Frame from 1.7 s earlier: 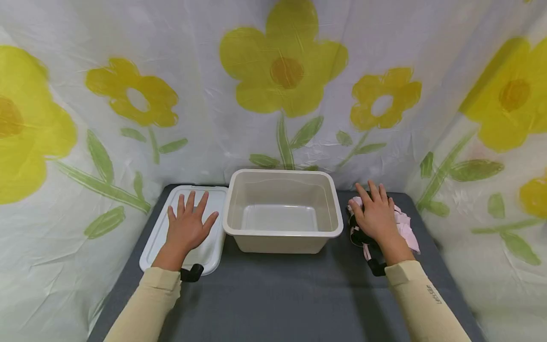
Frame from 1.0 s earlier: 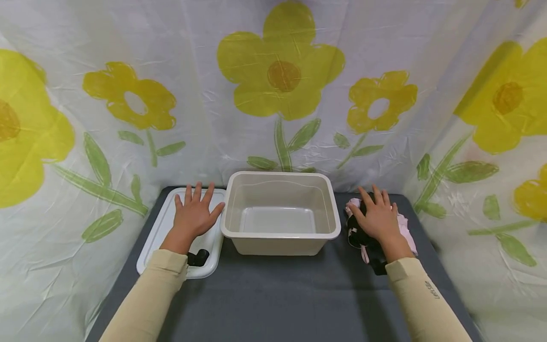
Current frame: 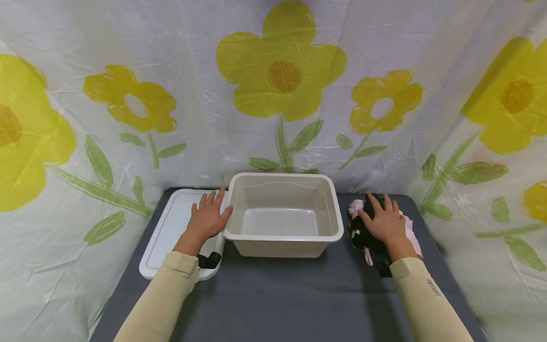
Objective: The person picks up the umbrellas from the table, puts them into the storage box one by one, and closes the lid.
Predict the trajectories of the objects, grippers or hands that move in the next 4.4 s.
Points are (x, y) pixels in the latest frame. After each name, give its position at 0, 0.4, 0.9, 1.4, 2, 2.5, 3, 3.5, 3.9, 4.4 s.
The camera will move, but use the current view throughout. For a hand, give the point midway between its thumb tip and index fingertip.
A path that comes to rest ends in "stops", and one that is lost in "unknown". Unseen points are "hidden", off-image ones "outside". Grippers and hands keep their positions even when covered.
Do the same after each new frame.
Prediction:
black folded umbrella: (378, 211) (378, 211) (378, 211) (373, 216) (371, 208) (355, 194) (329, 189) (308, 189) (291, 193) (279, 198)
right hand: (359, 202) (359, 208) (358, 213) (358, 214) (356, 201) (340, 190) (316, 184) (293, 185) (278, 188) (267, 195)

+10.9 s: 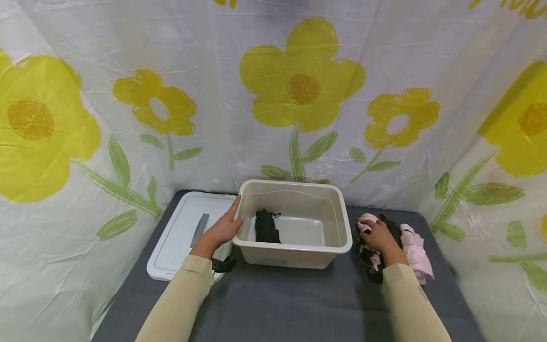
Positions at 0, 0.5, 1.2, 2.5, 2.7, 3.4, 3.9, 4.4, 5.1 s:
pink and black folded umbrella: (370, 238) (371, 238) (370, 236) (375, 229) (374, 225) (367, 215) (352, 210) (334, 205) (315, 203)
right hand: (356, 227) (354, 232) (361, 231) (364, 219) (365, 215) (358, 206) (345, 201) (328, 197) (308, 198)

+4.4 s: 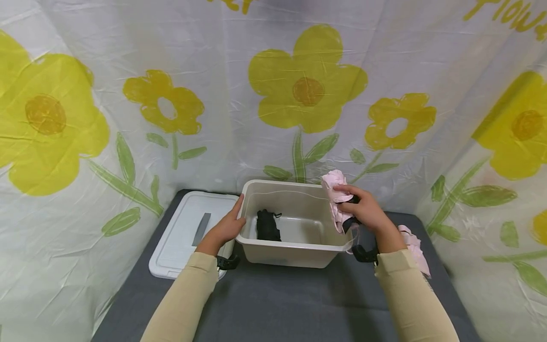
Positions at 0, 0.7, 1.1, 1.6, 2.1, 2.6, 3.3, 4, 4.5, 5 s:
pink and black folded umbrella: (339, 201) (321, 201) (311, 205) (304, 208) (300, 212) (299, 215) (293, 230) stops
right hand: (330, 197) (311, 198) (301, 202) (293, 207) (289, 213) (287, 216) (278, 210) (283, 206) (294, 205) (305, 204)

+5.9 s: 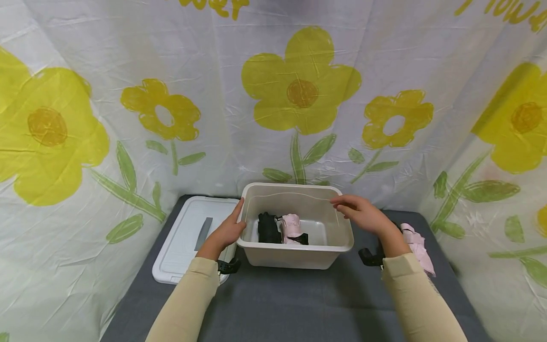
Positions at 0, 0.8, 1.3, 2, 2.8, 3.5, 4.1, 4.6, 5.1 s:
right hand: (328, 204) (352, 208) (368, 215) (383, 226) (397, 238) (399, 243) (398, 244) (400, 245) (410, 243)

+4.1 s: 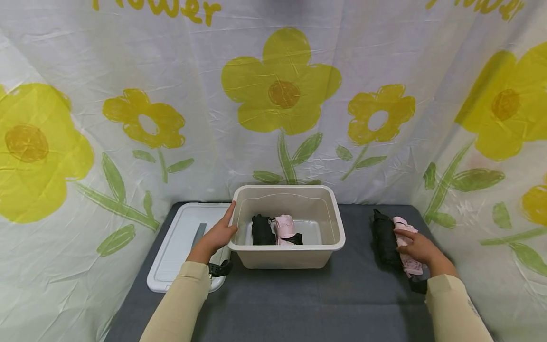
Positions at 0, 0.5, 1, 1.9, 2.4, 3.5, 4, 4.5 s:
pink folded umbrella: (408, 243) (408, 242) (411, 243) (407, 224) (397, 214) (353, 199) (333, 199) (317, 206)
right hand: (390, 239) (393, 239) (402, 237) (405, 217) (393, 209) (349, 196) (330, 197) (315, 204)

